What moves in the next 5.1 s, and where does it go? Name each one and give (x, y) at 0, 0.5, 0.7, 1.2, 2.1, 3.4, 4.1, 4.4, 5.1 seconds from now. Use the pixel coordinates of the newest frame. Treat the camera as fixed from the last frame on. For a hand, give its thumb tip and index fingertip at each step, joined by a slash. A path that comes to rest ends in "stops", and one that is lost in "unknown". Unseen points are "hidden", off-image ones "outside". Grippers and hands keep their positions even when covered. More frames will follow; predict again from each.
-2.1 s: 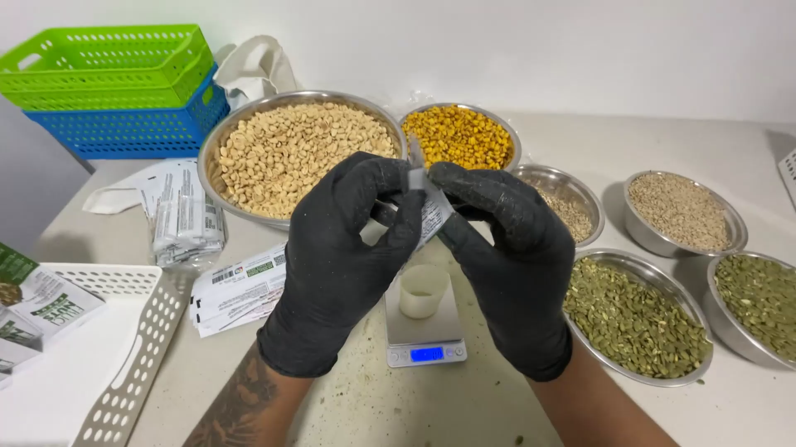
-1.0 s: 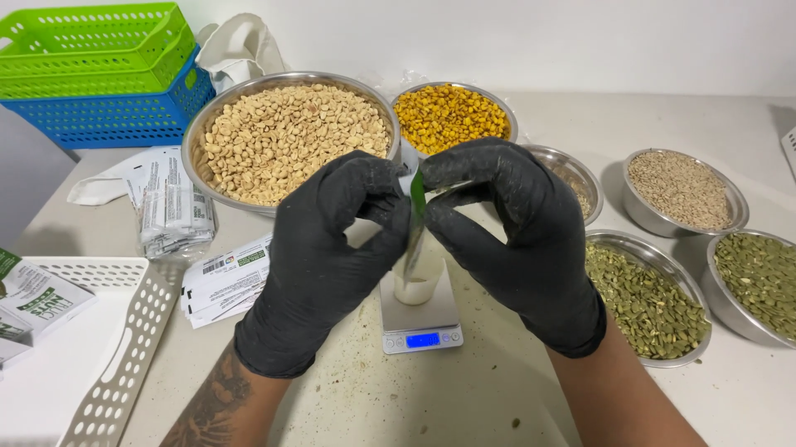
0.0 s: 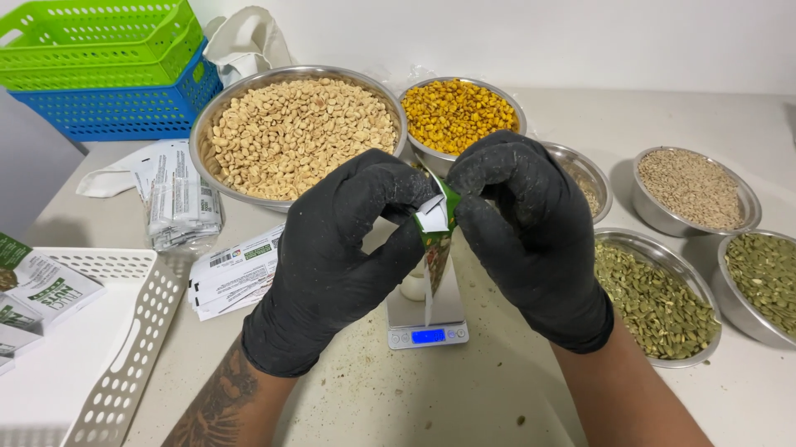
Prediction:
green and white snack pouch: (434, 246) (412, 200) (400, 187) (336, 264) (255, 328) stops
green and white snack pouch: hidden hidden hidden hidden (302, 250) (421, 190) (411, 235) (401, 210) (415, 198)
left hand: (429, 213)/(434, 205) (383, 171)/(375, 157) (391, 172)/(387, 163) (325, 223)/(322, 217) (306, 248)/(295, 259) (423, 190)/(424, 179) (409, 217)/(414, 214) (410, 202)/(413, 202) (412, 185)/(420, 176)
right hand: (465, 194)/(466, 199) (469, 188)/(474, 190) (461, 224)/(449, 184) (428, 248)/(410, 213) (421, 230)/(406, 229) (442, 189)/(449, 186) (444, 183)/(440, 188) (446, 179)/(436, 182) (454, 180)/(450, 182)

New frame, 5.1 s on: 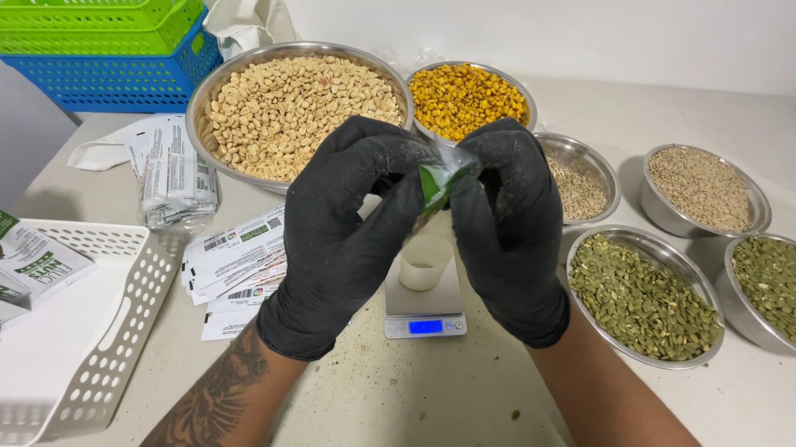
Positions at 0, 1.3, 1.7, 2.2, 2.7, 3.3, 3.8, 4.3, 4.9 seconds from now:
green and white snack pouch: (437, 186) hidden (239, 333) (260, 334) stops
green and white snack pouch: hidden hidden hidden hidden (299, 220) (461, 166) (464, 215) hidden hidden
left hand: (424, 173)/(432, 164) (336, 261)/(332, 243) (321, 302)/(310, 303) (303, 233)/(293, 217) (302, 222)/(290, 222) (418, 156)/(417, 142) (422, 206)/(426, 186) (436, 177)/(447, 170) (426, 161)/(428, 151)
right hand: (468, 170)/(463, 172) (376, 256)/(377, 251) (458, 188)/(485, 187) (448, 187)/(482, 207) (426, 200)/(446, 217) (453, 179)/(456, 134) (463, 176)/(456, 185) (463, 178)/(462, 197) (478, 190)/(504, 136)

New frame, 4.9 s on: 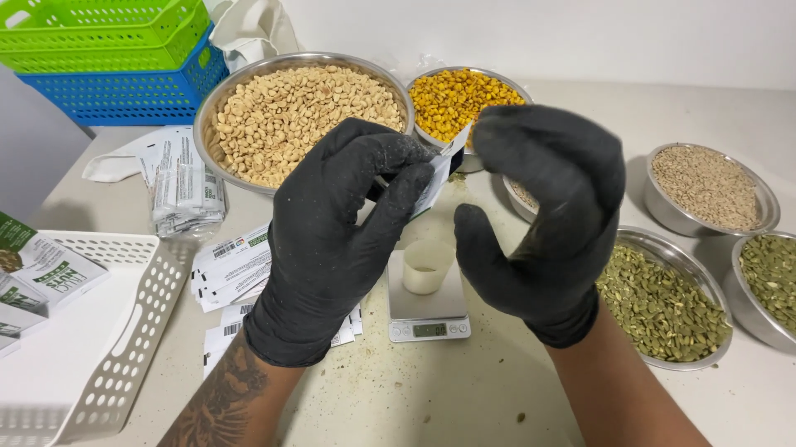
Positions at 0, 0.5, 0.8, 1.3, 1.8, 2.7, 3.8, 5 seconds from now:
green and white snack pouch: hidden hidden hidden hidden hidden (294, 224) (454, 230) (473, 175)
left hand: (420, 167)/(423, 157) (414, 169)/(420, 159) (406, 164)/(409, 155) (376, 149)/(382, 140) (340, 287)/(335, 285) (294, 228)/(286, 230) (430, 195)/(428, 187) (434, 219)/(451, 173)
right hand: (472, 193)/(496, 140) (453, 210)/(452, 197) (434, 224)/(437, 210) (417, 250)/(391, 224) (590, 180)/(539, 160) (498, 184)/(488, 197) (473, 166)/(470, 170) (551, 133)/(549, 129)

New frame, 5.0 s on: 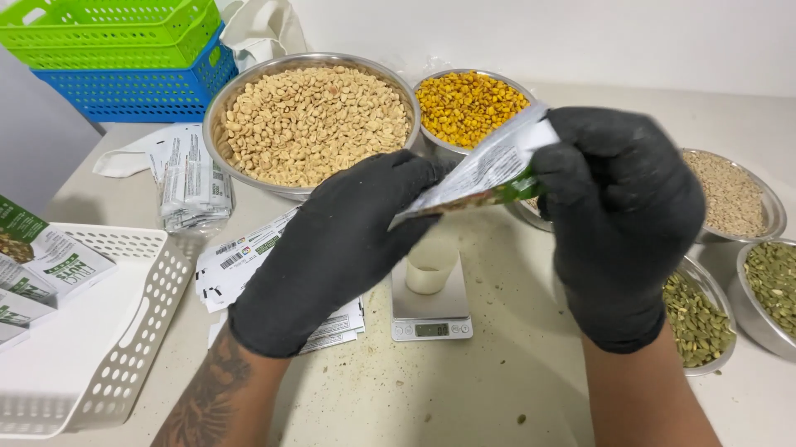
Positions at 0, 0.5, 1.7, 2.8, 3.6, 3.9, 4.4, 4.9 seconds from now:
green and white snack pouch: (475, 174) (351, 219) (325, 319) (325, 319) (325, 319) (325, 319) (325, 319) hidden
green and white snack pouch: hidden hidden hidden (457, 211) (430, 168) (410, 189) (355, 250) (239, 332)
left hand: (437, 219)/(454, 174) (376, 251)/(366, 187) (309, 246)/(295, 244) (430, 211)/(447, 176) (402, 156)/(402, 146) (413, 161)/(413, 150) (362, 231)/(349, 232) (312, 241)/(301, 221)
right hand: (554, 135)/(552, 132) (526, 161)/(518, 121) (539, 165)/(515, 159) (470, 181)/(475, 165) (514, 190)/(545, 129) (489, 201)/(469, 192) (524, 215)/(515, 172) (520, 196)/(498, 181)

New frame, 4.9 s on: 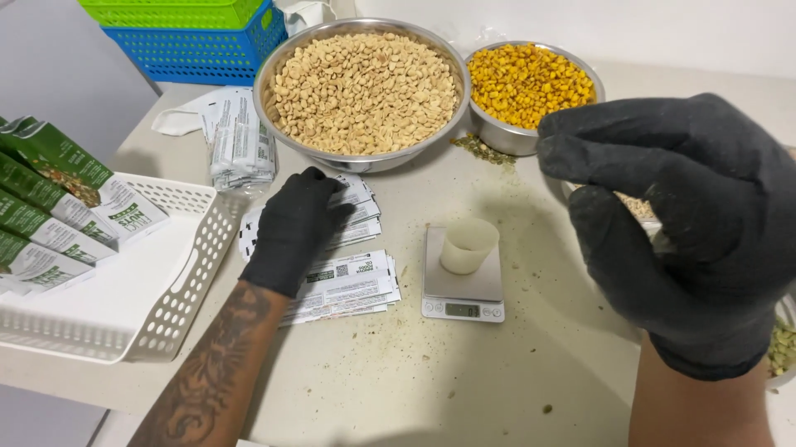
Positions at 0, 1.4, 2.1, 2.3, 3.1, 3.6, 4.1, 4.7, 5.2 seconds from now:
green and white snack pouch: hidden (402, 164) (489, 155) (489, 191) (477, 256) (497, 185) (477, 226) (457, 240) (495, 182)
left hand: (350, 209)/(341, 189) (412, 160)/(413, 158) (489, 155)/(492, 141) (486, 170)/(483, 159) (497, 165)/(497, 165) (484, 159)/(492, 144) (500, 162)/(498, 163) (484, 175)/(489, 180) (489, 158)/(491, 128)
right hand: (590, 168)/(566, 151) (448, 181)/(445, 158) (508, 157)/(527, 136) (509, 167)/(511, 157) (521, 165)/(521, 179) (514, 163)/(520, 154) (539, 165)/(531, 173) (509, 194)/(507, 186) (522, 166)/(525, 137)

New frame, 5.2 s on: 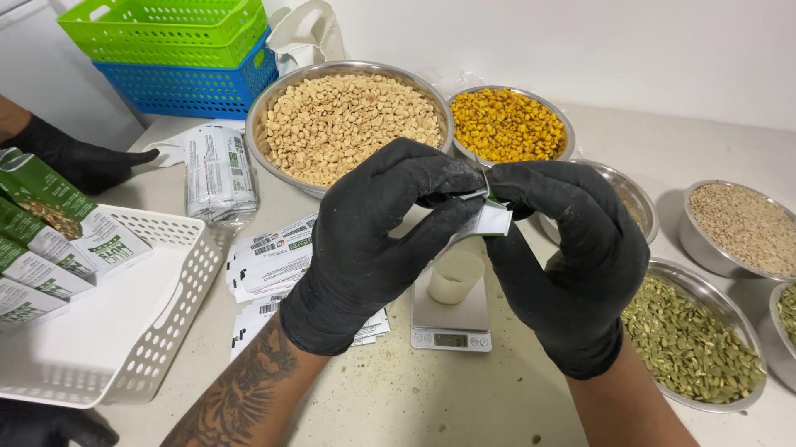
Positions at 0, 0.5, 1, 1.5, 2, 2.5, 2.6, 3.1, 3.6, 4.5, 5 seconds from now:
green and white snack pouch: (479, 221) (452, 275) (454, 206) (462, 204) (401, 262) (333, 307) stops
handful of peanuts: hidden hidden hidden hidden hidden hidden hidden (349, 161) (378, 196) (454, 288) (454, 288)
left hand: (474, 201)/(475, 174) (465, 201)/(462, 210) (386, 135)/(402, 138) (457, 189)/(447, 186) (387, 243)/(370, 229) (364, 271)/(349, 268) (353, 207)/(346, 213) (384, 146)/(355, 158) (455, 142)/(448, 190) (500, 208)/(457, 241) (499, 232)/(494, 240)
right hand: (502, 206)/(505, 182) (498, 204)/(503, 199) (539, 186)/(547, 183) (514, 188)/(519, 188) (417, 309)/(432, 266) (529, 293)/(536, 248) (518, 293)/(524, 248) (506, 295)/(504, 247) (456, 312)/(475, 255) unknown

